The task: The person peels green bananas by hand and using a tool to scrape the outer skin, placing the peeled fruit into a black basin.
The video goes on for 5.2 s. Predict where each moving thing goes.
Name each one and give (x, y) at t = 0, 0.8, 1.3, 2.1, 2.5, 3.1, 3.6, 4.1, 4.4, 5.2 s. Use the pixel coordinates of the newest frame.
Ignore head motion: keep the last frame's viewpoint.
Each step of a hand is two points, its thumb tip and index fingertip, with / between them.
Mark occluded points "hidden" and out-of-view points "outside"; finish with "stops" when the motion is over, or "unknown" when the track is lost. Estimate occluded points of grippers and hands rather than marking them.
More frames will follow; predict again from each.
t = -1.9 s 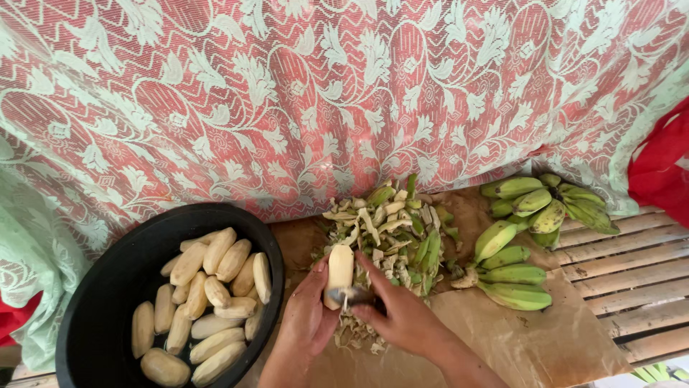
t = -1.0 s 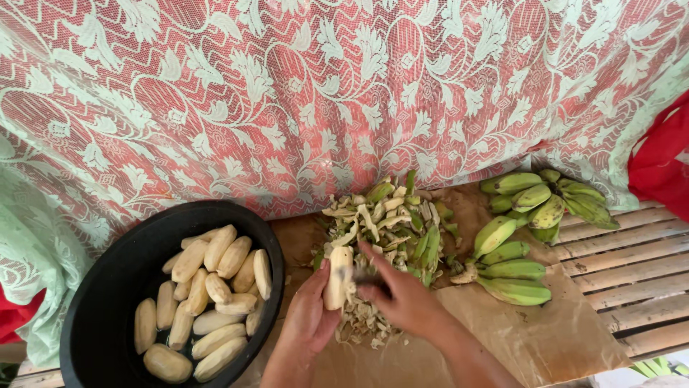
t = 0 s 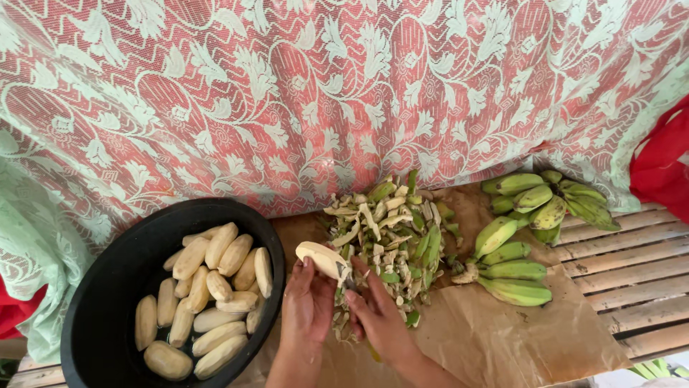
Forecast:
yellow-handled knife: (356, 302) (381, 300) (441, 235) (514, 276) (509, 260) (380, 250) (376, 258) (384, 252) (387, 253) (418, 185)
peeled banana: (323, 260) (291, 259) (249, 274) stops
green banana: (494, 235) (494, 235) (494, 235) (499, 224) (408, 166) (345, 227) (344, 234) (335, 232) (339, 233) (342, 231)
left hand: (306, 258)/(315, 246) (281, 261)/(272, 252) (371, 246)/(356, 215) (491, 244)/(486, 203) (409, 191)/(386, 148) (334, 226)/(338, 214) (334, 231)/(338, 220) (340, 235)/(321, 218) (342, 232)/(331, 215) (358, 242)/(342, 204)
right hand: (347, 293)/(353, 261) (364, 286)/(363, 258) (434, 245)/(439, 230) (525, 238)/(520, 239) (511, 232)/(506, 236) (369, 248)/(372, 236) (366, 256)/(368, 239) (374, 238)/(370, 216) (377, 235)/(374, 226) (398, 161)/(394, 155)

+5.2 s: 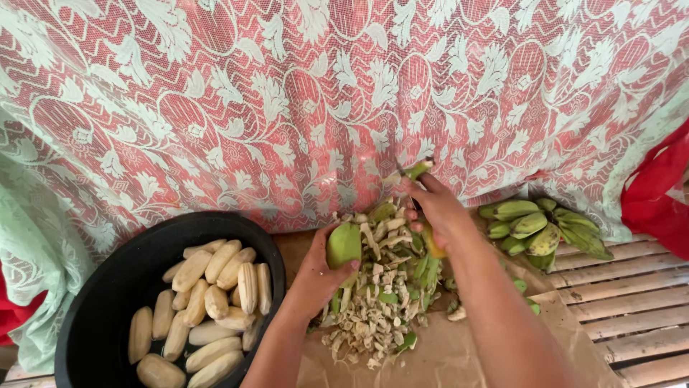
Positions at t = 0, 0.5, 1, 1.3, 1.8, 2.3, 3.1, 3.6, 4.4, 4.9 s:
yellow-handled knife: (418, 209) (372, 252) (388, 272) (395, 283) (401, 240) (383, 306) (388, 305) (382, 297) (391, 301) (401, 299)
green banana: (344, 250) (343, 261) (347, 267) (348, 279) (331, 240) (335, 248) (344, 247) (343, 247) (355, 252) (358, 255)
left hand: (358, 262)/(344, 223) (345, 260)/(339, 230) (357, 282)/(362, 245) (354, 287)/(359, 252) (315, 235)/(331, 223) (316, 241)/(332, 229) (330, 240)/(340, 231) (339, 247)/(340, 232) (350, 249)/(353, 236) (355, 250)/(355, 233)
right hand: (399, 186)/(395, 179) (362, 256)/(355, 225) (371, 264)/(363, 244) (373, 265)/(367, 251) (388, 213)/(381, 204) (368, 280)/(365, 252) (373, 275)/(368, 254) (370, 267)/(367, 247) (376, 270)/(371, 248) (384, 269)/(376, 252)

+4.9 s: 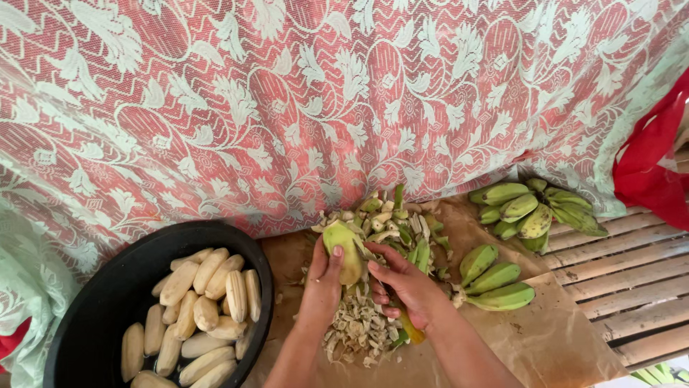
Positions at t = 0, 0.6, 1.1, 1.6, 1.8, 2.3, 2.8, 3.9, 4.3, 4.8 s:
yellow-handled knife: (391, 293) (397, 290) (387, 287) (389, 292) (399, 284) (402, 255) (360, 293) (393, 294) (416, 284) (367, 280)
green banana: (342, 252) (344, 255) (343, 245) (346, 255) (344, 255) (312, 239) (320, 250) (333, 257) (309, 249) (323, 244)
left hand: (340, 247)/(341, 229) (335, 247)/(342, 230) (348, 255)/(336, 233) (351, 260)/(335, 233) (334, 255)/(338, 238) (291, 240)/(303, 226) (310, 252)/(310, 232) (341, 268)/(324, 230) (319, 257)/(309, 229) (309, 243)/(313, 229)
right hand: (371, 265)/(364, 246) (373, 271)/(366, 249) (366, 256)/(362, 239) (370, 253)/(363, 237) (375, 248)/(362, 234) (382, 221)/(377, 205) (340, 279)/(341, 244) (370, 265)/(359, 247) (386, 260)/(380, 239) (349, 278)/(348, 236)

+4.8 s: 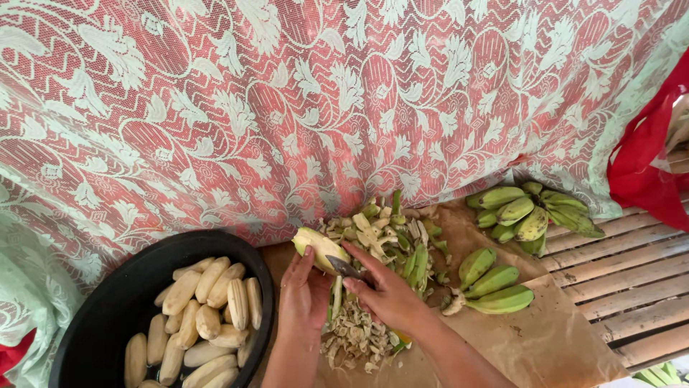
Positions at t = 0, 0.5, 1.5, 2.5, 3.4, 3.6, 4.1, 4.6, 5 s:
yellow-handled knife: (365, 286) (385, 306) (387, 297) (384, 316) (384, 309) (384, 305) (389, 300) (374, 310) (377, 306)
green banana: (321, 251) (326, 259) (327, 254) (333, 265) (341, 263) (341, 264) (328, 258) (334, 260) (335, 265)
left hand: (307, 250)/(311, 237) (319, 257)/(313, 239) (322, 258)/(319, 233) (325, 259)/(322, 238) (353, 271)/(334, 235) (355, 276)/(334, 240) (326, 260)/(323, 230) (339, 267)/(328, 242) (337, 268)/(323, 241)
right hand: (347, 284)/(346, 243) (360, 274)/(351, 260) (363, 275)/(354, 256) (361, 287)/(352, 262) (362, 276)/(357, 250) (363, 269)/(356, 251) (367, 275)/(360, 247) (357, 283)/(353, 254) (360, 273)/(351, 252)

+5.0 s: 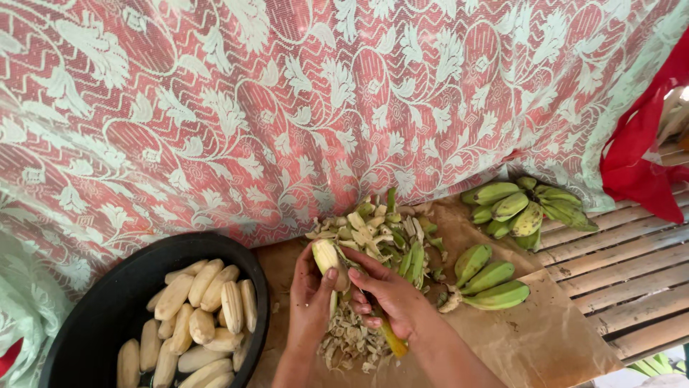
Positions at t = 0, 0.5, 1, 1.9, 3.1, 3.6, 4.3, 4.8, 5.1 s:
yellow-handled knife: (372, 304) (377, 307) (390, 272) (360, 308) (354, 306) (361, 311) (366, 306) stops
green banana: (329, 264) (330, 263) (324, 262) (307, 264) (297, 260) (305, 263) (314, 267) (318, 274) (313, 275)
left hand: (332, 267)/(317, 240) (341, 273)/(330, 238) (328, 271)/(316, 243) (318, 273)/(303, 243) (282, 260)/(289, 244) (303, 263)/(297, 241) (314, 267)/(310, 246) (330, 276)/(325, 254) (317, 279)/(306, 253)
right hand: (355, 272)/(345, 251) (351, 281)/(343, 253) (375, 246)/(373, 246) (333, 278)/(328, 257) (333, 282)/(327, 262) (334, 283)/(331, 258) (335, 271)/(331, 254) (336, 274)/(333, 267) (335, 269)/(332, 266)

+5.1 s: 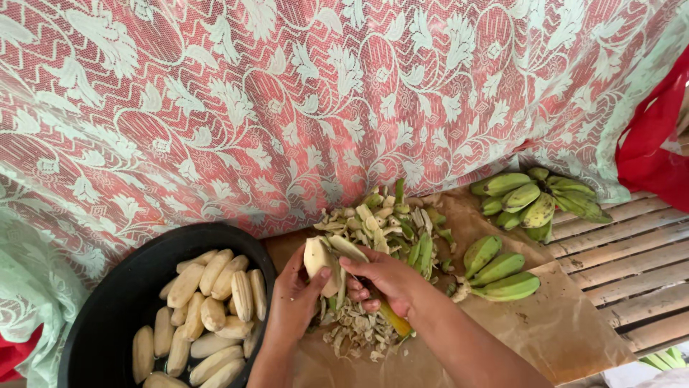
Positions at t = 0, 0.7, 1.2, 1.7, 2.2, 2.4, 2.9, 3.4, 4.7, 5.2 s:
yellow-handled knife: (375, 293) (349, 296) (363, 297) (379, 300) (380, 295) (383, 296) (384, 285) (350, 309) (368, 309) (379, 313)
green banana: (322, 265) (298, 247) (310, 254) (325, 260) (333, 265) (328, 269) (303, 268) (309, 254) (323, 261) (324, 264)
left hand: (326, 269)/(315, 243) (283, 250)/(287, 236) (297, 255)/(304, 240) (318, 265)/(309, 240) (333, 268)/(328, 242) (329, 273)/(321, 244) (302, 263)/(308, 246) (297, 257)/(299, 238) (313, 265)/(311, 244) (314, 268)/(314, 243)
right hand: (344, 259)/(341, 256) (325, 282)/(324, 247) (340, 275)/(335, 255) (352, 267)/(343, 258) (351, 268)/(350, 249) (355, 268)/(348, 254) (359, 258)/(343, 248) (329, 291)/(329, 258) (348, 287)/(342, 263) (355, 287)/(343, 265)

